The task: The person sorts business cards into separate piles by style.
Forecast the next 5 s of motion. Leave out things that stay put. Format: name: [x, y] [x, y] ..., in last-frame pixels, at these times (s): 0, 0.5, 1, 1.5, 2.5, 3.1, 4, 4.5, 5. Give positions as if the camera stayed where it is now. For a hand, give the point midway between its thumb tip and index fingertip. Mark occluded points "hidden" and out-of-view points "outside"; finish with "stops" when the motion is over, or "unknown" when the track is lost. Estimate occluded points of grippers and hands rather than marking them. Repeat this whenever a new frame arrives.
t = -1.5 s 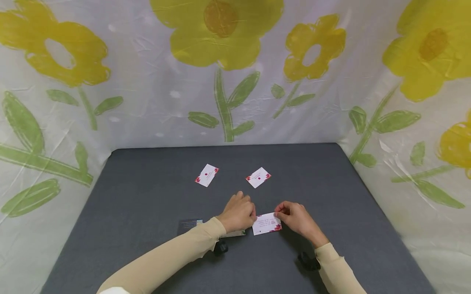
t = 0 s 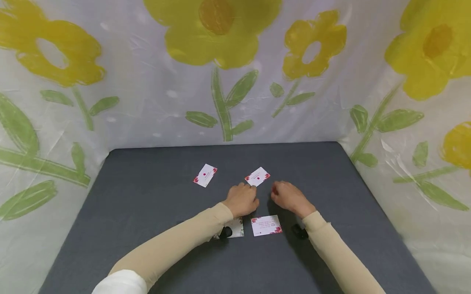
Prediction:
white business card with red flowers: [258, 177] [258, 176] [258, 179] [261, 179] [265, 224] [265, 227] stops
left hand: [250, 198] [248, 182] [247, 182] [246, 179] [247, 218] [247, 220] [247, 222] [247, 223] [231, 199]
right hand: [268, 194] [256, 172] [260, 175] [264, 174] [271, 213] [271, 217] stops

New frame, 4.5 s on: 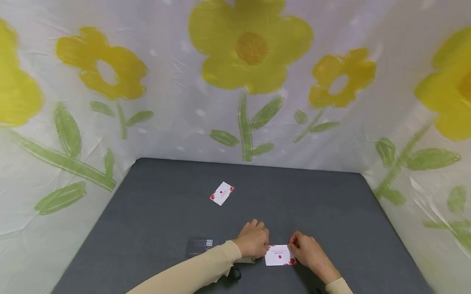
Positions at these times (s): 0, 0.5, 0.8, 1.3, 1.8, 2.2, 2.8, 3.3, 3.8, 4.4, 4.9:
white business card with red flowers: [222, 194] [222, 194] [222, 194] [224, 197] [234, 201] [257, 216] [285, 254] [284, 255] [281, 253] stops
left hand: [261, 246] [246, 218] [215, 202] [216, 203] [220, 200] [242, 215] [267, 249] [266, 248] [263, 246] [265, 246] [264, 254]

